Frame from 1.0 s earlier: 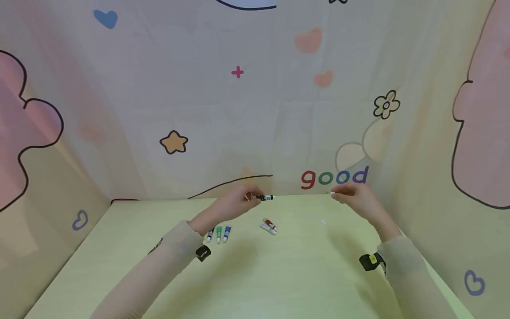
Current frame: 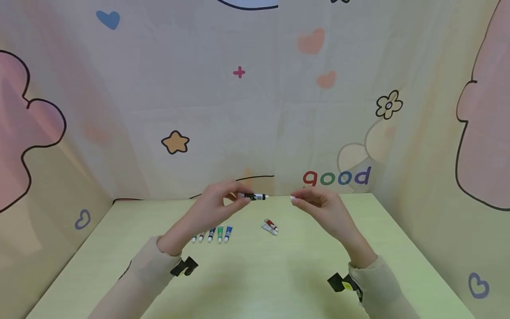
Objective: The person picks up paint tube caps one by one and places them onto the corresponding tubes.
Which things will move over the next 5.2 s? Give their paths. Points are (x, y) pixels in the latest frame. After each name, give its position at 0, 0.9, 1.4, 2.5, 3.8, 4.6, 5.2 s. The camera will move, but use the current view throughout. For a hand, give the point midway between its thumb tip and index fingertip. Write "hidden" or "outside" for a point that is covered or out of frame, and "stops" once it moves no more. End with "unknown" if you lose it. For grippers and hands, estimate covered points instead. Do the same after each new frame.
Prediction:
black paint tube: (255, 197) (257, 206) (256, 215) (256, 224) (255, 231) (253, 230) (254, 235)
small white tube cap: (292, 198) (273, 207) (270, 216) (273, 225) (268, 232) (267, 232) (268, 236)
left hand: (255, 197) (256, 205) (257, 212) (257, 220) (255, 226) (253, 225) (254, 230)
right hand: (293, 197) (276, 206) (273, 215) (276, 218) (272, 231) (269, 234) (270, 237)

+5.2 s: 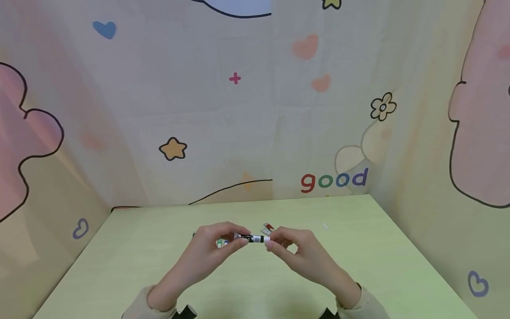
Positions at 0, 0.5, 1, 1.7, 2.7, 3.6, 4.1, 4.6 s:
black paint tube: (253, 238) (253, 246) (251, 249) (250, 248) (227, 231) (180, 231) (172, 232) (169, 234)
small white tube cap: (267, 239) (267, 249) (266, 252) (264, 251) (235, 245) (183, 244) (174, 243) (170, 245)
left hand: (253, 234) (254, 242) (253, 244) (251, 241) (228, 218) (187, 213) (180, 215) (178, 218)
right hand: (268, 241) (270, 251) (271, 253) (266, 249) (237, 245) (191, 244) (183, 241) (178, 255)

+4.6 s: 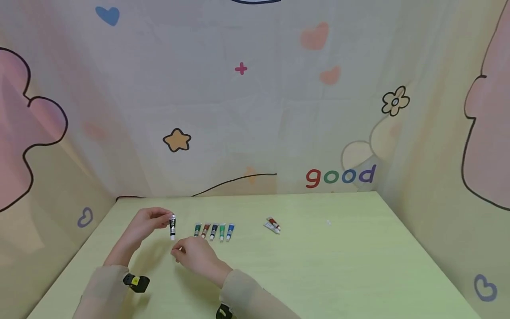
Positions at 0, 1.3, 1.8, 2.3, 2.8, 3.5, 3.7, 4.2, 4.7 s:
black paint tube: (172, 227) (185, 230) stops
small white tube cap: (173, 237) (183, 239) (186, 237) (186, 238) (181, 237) stops
left hand: (182, 211) (194, 216) (198, 217) (198, 217) (196, 216) (209, 211) (217, 212) (232, 220) (240, 225)
right hand: (181, 248) (238, 239) (259, 235) (279, 229) (298, 227) (325, 215) (329, 217) stops

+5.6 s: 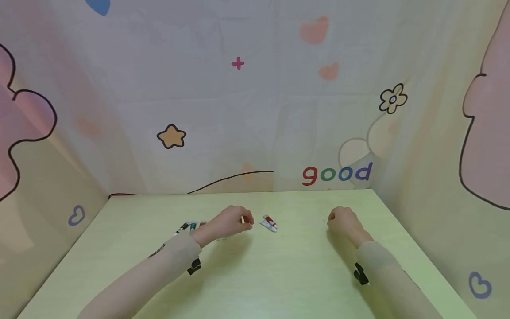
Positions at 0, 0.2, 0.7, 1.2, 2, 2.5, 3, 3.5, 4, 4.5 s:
white paint tube: (268, 226) (268, 226) (268, 226) (269, 227) (272, 228) (273, 227) (271, 199) (261, 176) (238, 167) (212, 174)
small white tube cap: hidden hidden hidden (350, 207) (362, 192) (358, 191) (359, 181) (359, 171) (353, 168) (345, 175)
left hand: (255, 221) (259, 221) (266, 221) (268, 221) (271, 222) (271, 221) (270, 197) (258, 176) (236, 171) (214, 175)
right hand: (328, 218) (332, 218) (339, 216) (347, 203) (357, 189) (355, 187) (355, 177) (355, 169) (349, 167) (342, 174)

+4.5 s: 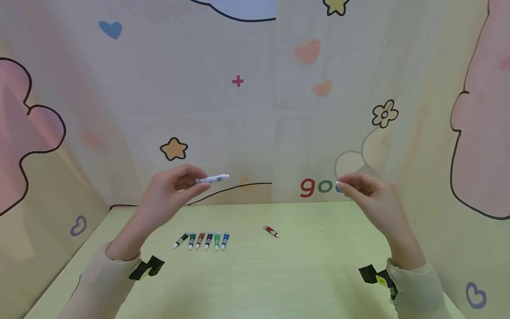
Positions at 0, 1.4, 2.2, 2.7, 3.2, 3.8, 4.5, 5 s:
white paint tube: (212, 179) (218, 218) (239, 227) (244, 230) (243, 232) stops
small white tube cap: (338, 183) (304, 212) (274, 224) (262, 230) (259, 231) stops
left hand: (214, 183) (217, 216) (237, 224) (240, 227) (240, 229) (243, 233) (244, 235) (239, 233)
right hand: (336, 183) (305, 212) (277, 223) (266, 227) (262, 229) stops

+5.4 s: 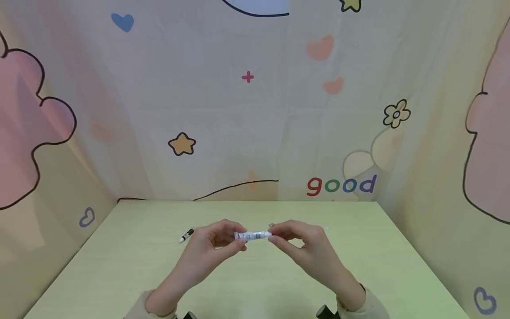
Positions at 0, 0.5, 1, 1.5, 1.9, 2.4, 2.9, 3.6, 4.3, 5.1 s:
small white tube cap: (269, 235) (270, 236) (267, 239) (270, 244) (270, 243) (270, 247) (265, 252) (256, 255) (257, 242) (251, 240)
left hand: (250, 234) (252, 236) (248, 237) (252, 239) (252, 240) (253, 242) (249, 230) (252, 225) (255, 217) (253, 216)
right hand: (271, 232) (271, 232) (269, 236) (271, 242) (271, 240) (270, 244) (266, 249) (259, 253) (260, 241) (256, 237)

